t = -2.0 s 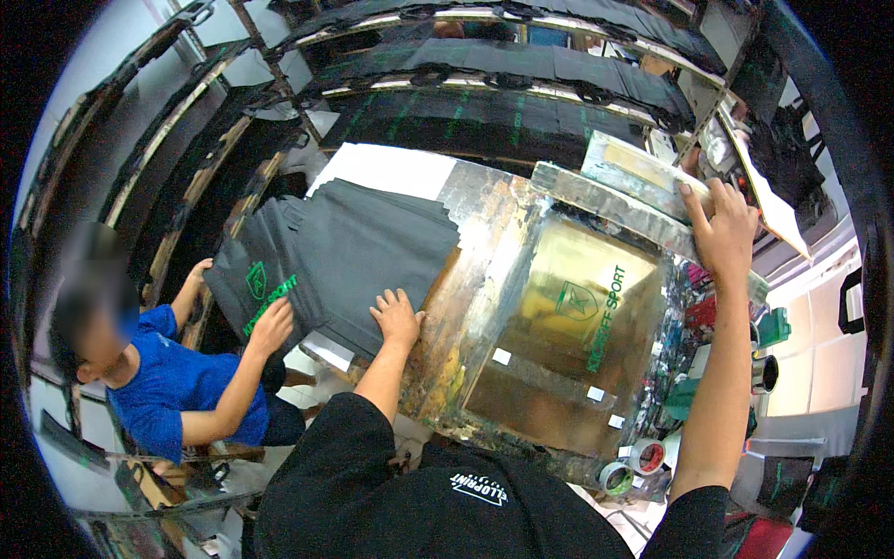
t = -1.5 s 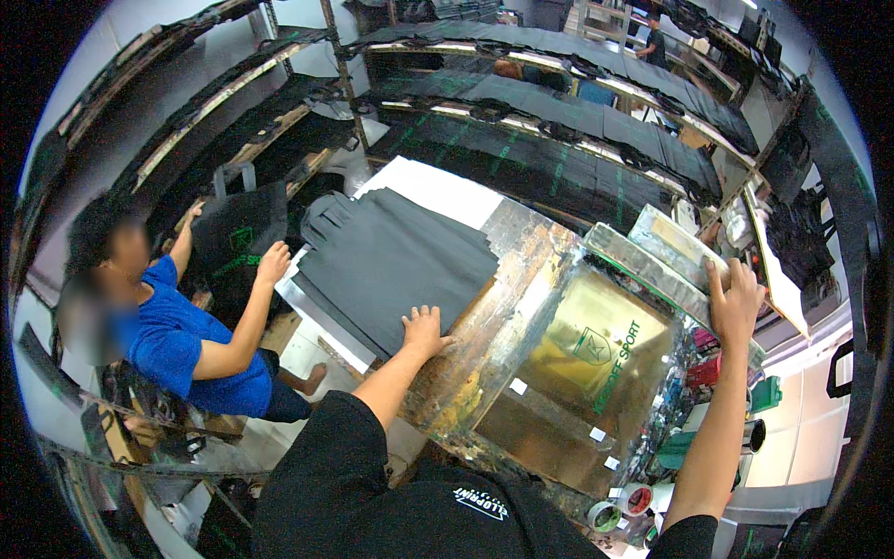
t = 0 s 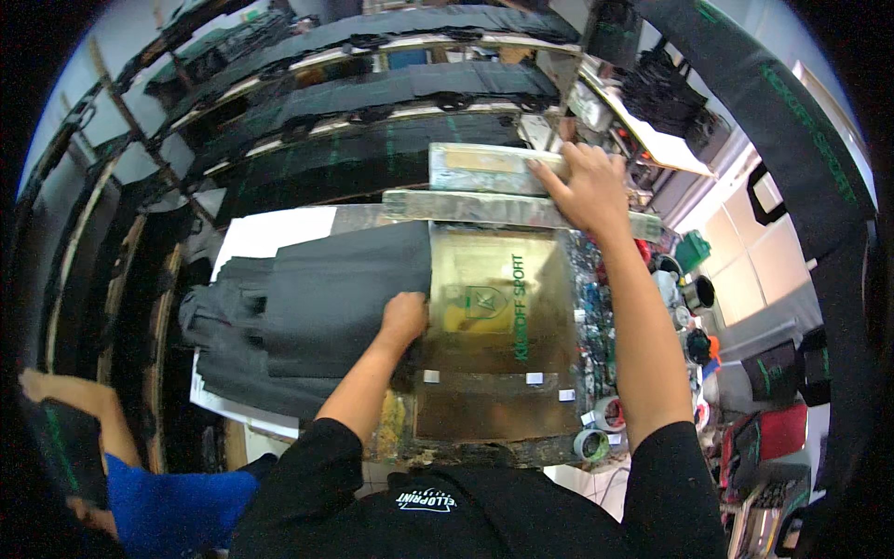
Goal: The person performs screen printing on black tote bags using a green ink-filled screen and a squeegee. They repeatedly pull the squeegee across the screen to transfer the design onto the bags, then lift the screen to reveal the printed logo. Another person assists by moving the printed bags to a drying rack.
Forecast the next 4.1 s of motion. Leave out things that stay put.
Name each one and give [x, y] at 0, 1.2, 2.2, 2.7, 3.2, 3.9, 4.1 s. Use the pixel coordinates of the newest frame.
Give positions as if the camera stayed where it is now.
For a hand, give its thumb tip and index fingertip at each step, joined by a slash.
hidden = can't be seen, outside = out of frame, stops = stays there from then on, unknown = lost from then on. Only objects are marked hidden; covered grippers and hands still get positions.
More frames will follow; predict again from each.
black tote bag: [349, 300] [494, 308] [388, 296] stops
wooden printing screen with green ink: [510, 212] [502, 210] [497, 296] stops
wooden squeegee: [496, 169] [498, 166] [487, 337] [483, 355] [481, 286] [483, 223] [484, 223]
left hand: [421, 308]/[419, 310] [506, 417]/[502, 367] [386, 365]/[427, 365] [393, 367]/[425, 371] [391, 373]/[423, 380] [402, 381]/[425, 415] [427, 359]/[422, 393]
right hand: [534, 167]/[566, 165] [527, 164]/[559, 150] [529, 353]/[529, 323] [522, 372]/[524, 343] [514, 301]/[516, 277] [516, 237]/[514, 211] [517, 232]/[514, 212]

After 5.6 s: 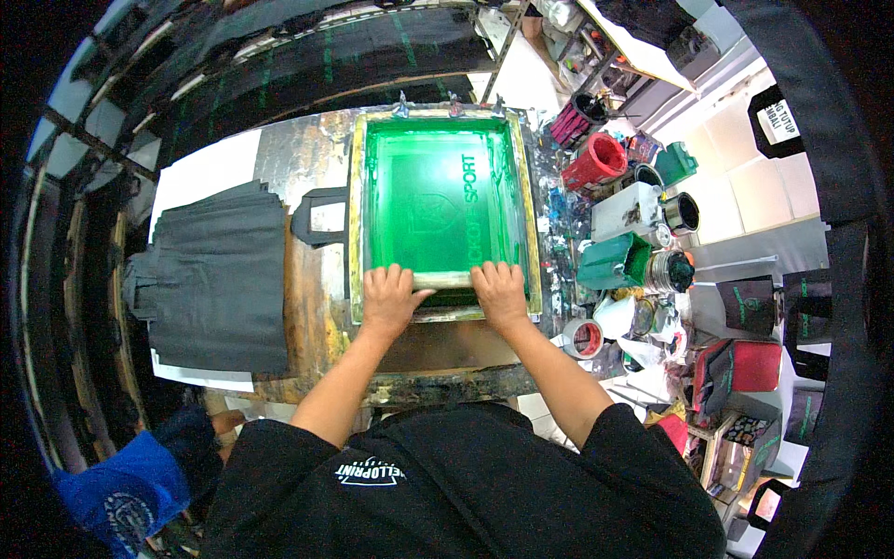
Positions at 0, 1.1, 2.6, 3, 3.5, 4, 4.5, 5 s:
black tote bag: [321, 217] [321, 217] [434, 209] [283, 247] [244, 278] stops
wooden printing screen with green ink: [441, 210] [444, 212] [443, 107] [435, 110] [452, 119] [445, 165] [480, 219] [465, 217]
wooden squeegee: [443, 282] [434, 290] [428, 50] [413, 69] [417, 83] [420, 150] [494, 321] [539, 321]
left hand: [429, 292]/[405, 283] [372, 332]/[345, 301] [341, 245]/[326, 232] [193, 301]/[183, 291] [204, 307]/[187, 309] [377, 254]/[386, 224] [361, 268]/[386, 262] [381, 274]/[384, 275]
right hand: [481, 282]/[479, 275] [475, 310]/[469, 289] [467, 50]/[511, 38] [489, 65]/[526, 47] [488, 78]/[529, 68] [474, 132]/[519, 115] [454, 297]/[464, 273] [550, 392]/[550, 382]

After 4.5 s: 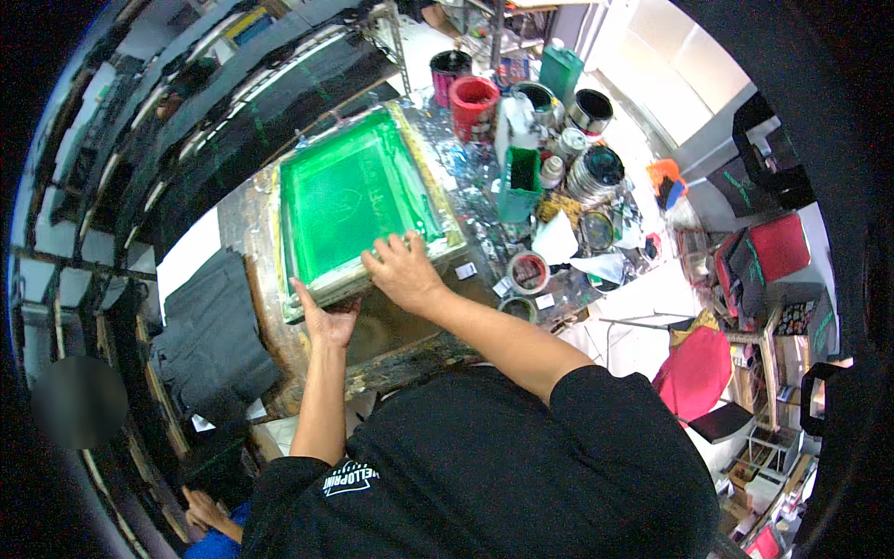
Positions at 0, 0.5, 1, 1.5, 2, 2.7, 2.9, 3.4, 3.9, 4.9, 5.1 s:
wooden squeegee: [356, 275] [334, 293] stops
tape roll with green core: [518, 310] [516, 316] [407, 305] stops
open-top green ink container: [520, 184] [520, 184] [520, 184] [520, 184] [523, 184] [475, 246] [462, 247] [495, 221] [466, 233] stops
left hand: [291, 277]/[323, 269] [320, 279]/[332, 281] [329, 282]/[342, 282] [338, 308]/[368, 312] [409, 328]/[414, 333] [462, 255]/[430, 193] [451, 256]/[432, 188] [431, 313]/[397, 213] [403, 345]/[364, 269] [439, 293]/[390, 202] [448, 281]/[415, 185]
right hand: [372, 275]/[370, 252] [523, 340]/[519, 330] [425, 325]/[418, 322] [509, 256]/[547, 234] [501, 210]/[535, 204] [461, 270]/[485, 216] [465, 264]/[484, 182] [463, 244]/[481, 201] [447, 246]/[462, 200] [446, 253]/[449, 193] [454, 253]/[450, 193]

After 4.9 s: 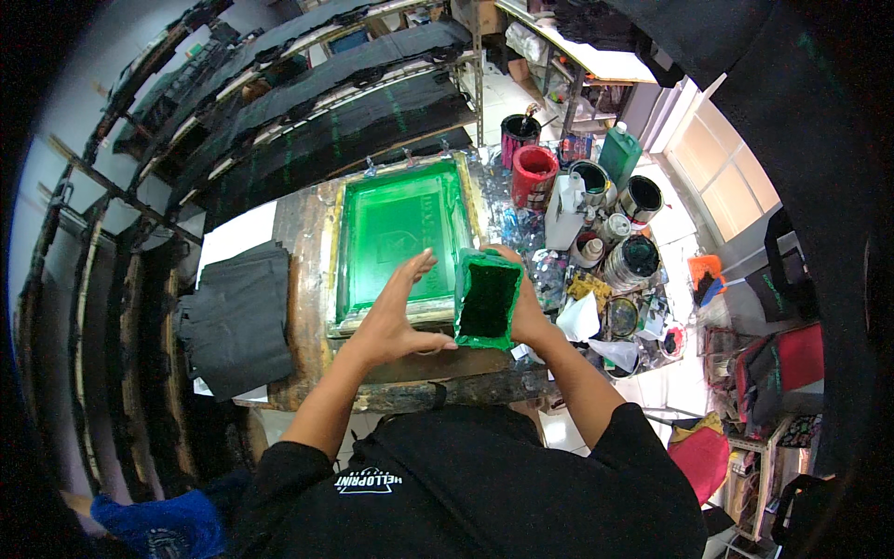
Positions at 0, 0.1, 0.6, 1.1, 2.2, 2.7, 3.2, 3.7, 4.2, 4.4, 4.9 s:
open-top green ink container: [487, 298] [492, 299] [526, 282] [492, 282] [431, 291] [431, 288] [434, 249] [462, 164] [458, 156] [460, 154] [452, 149]
left hand: [452, 342]/[429, 250] [464, 333]/[454, 242] [501, 298]/[501, 222] [488, 305]/[466, 235] [443, 322]/[401, 255] [446, 309]/[396, 247] [471, 286]/[422, 246] [439, 349]/[444, 338] [354, 401]/[363, 410] stops
right hand: [469, 308]/[484, 254] [475, 310]/[485, 255] [508, 281]/[511, 206] [492, 299]/[487, 223] [599, 188]/[601, 186] [613, 178]/[619, 169] [459, 303]/[484, 251] [489, 201]/[504, 168] [489, 174]/[493, 148] [491, 172]/[494, 145] [487, 161]/[479, 134]

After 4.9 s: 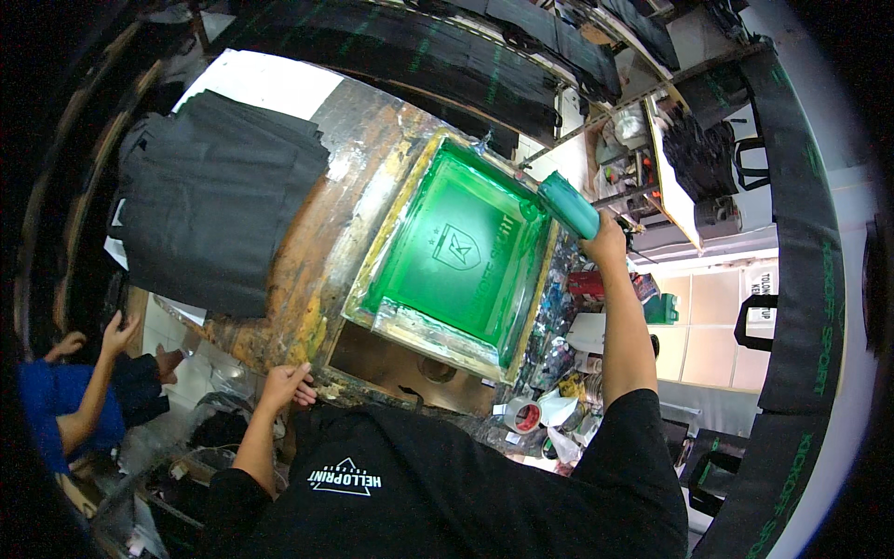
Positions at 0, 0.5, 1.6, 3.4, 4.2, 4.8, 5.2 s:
open-top green ink container: [568, 205] [545, 185] [478, 140] [481, 139] [484, 144] [488, 146] [490, 156]
right hand: [583, 240]/[597, 216] [568, 215]/[579, 193] [520, 149]/[514, 135] [525, 149]/[518, 133] [524, 153]/[519, 138] [526, 165]/[524, 141] [529, 168]/[526, 151]

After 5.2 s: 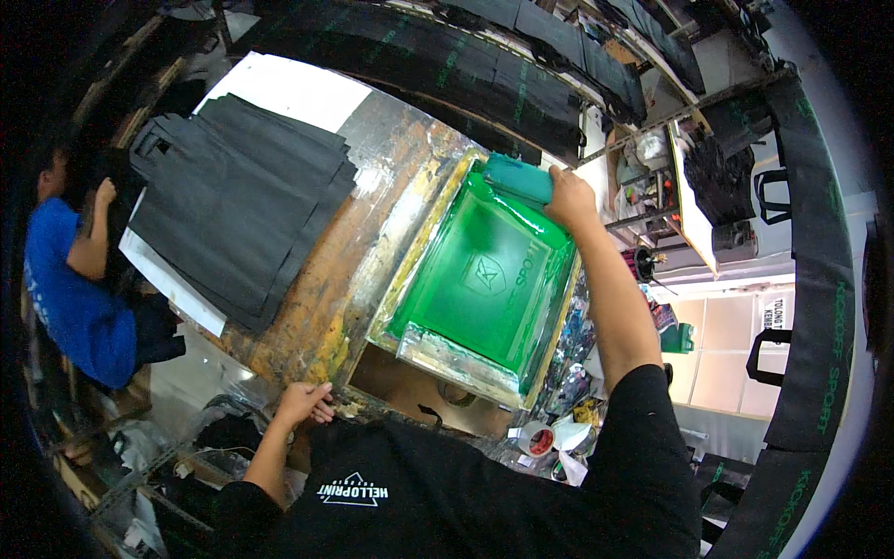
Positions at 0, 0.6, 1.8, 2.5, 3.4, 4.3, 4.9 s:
open-top green ink container: [518, 179] [531, 187] [586, 225] [587, 222] [589, 225] [583, 234] [583, 238]
right hand: [557, 193]/[554, 175] [568, 211]/[567, 190] [608, 247]/[616, 228] [612, 248]/[617, 230] [612, 250]/[616, 226] [604, 260]/[613, 241] [605, 266]/[612, 245]

